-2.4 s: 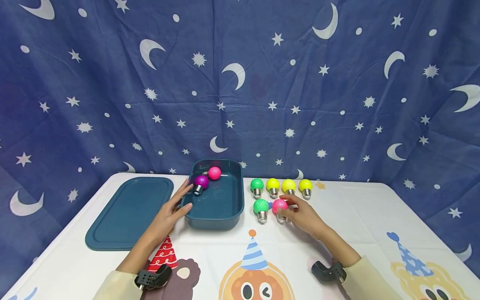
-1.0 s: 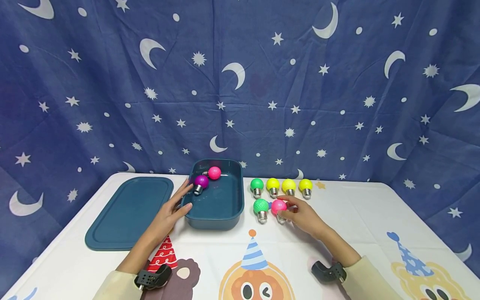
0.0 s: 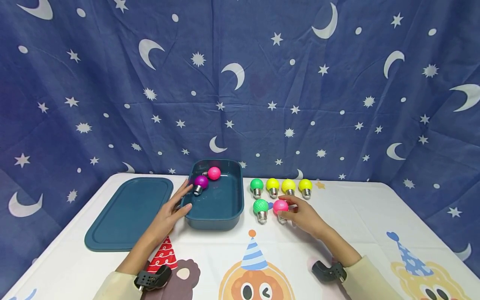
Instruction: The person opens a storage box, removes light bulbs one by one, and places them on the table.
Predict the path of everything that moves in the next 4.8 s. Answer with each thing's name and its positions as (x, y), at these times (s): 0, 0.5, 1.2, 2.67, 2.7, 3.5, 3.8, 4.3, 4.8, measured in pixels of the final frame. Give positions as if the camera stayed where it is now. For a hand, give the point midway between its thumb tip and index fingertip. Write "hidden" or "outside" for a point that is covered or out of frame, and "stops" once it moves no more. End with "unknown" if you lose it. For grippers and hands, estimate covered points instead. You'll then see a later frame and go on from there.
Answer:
right hand: (278, 206) (278, 205) (280, 204) (279, 204) (279, 204) (282, 201) (280, 190) (236, 175) (204, 175)

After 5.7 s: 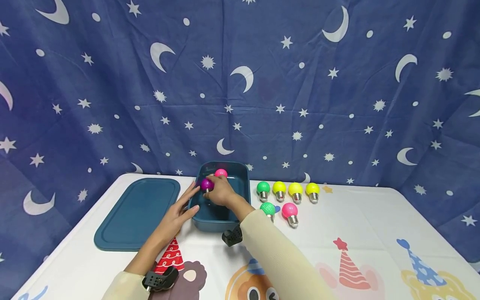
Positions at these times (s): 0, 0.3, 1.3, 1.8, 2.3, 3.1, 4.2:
purple light bulb: (206, 186) (206, 190) (222, 185) (260, 181) (290, 191) (309, 205) (306, 212)
right hand: (204, 186) (203, 190) (218, 186) (258, 181) (288, 191) (306, 204) (304, 208)

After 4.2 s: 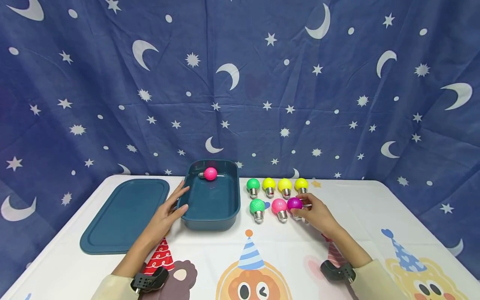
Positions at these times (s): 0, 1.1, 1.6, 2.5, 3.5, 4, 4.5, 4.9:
right hand: (293, 204) (296, 198) (293, 190) (228, 178) (205, 167) (210, 170) (213, 167) (213, 165)

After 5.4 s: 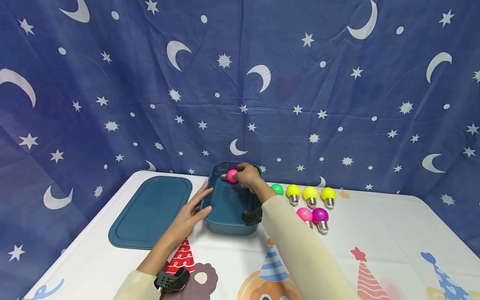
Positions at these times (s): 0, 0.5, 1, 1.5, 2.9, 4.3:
pink light bulb: (232, 176) (231, 177) (229, 178) (228, 179) (227, 184) (250, 180)
right hand: (234, 171) (231, 175) (229, 177) (227, 178) (224, 184) (246, 181)

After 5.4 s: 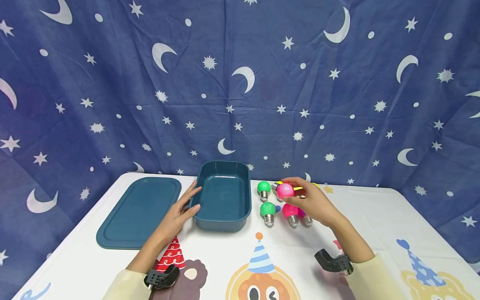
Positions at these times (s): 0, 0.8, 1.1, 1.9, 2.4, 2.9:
pink light bulb: (284, 192) (315, 194) (324, 194) (324, 209) (323, 209) (322, 213)
right hand: (281, 191) (310, 189) (325, 190) (321, 200) stops

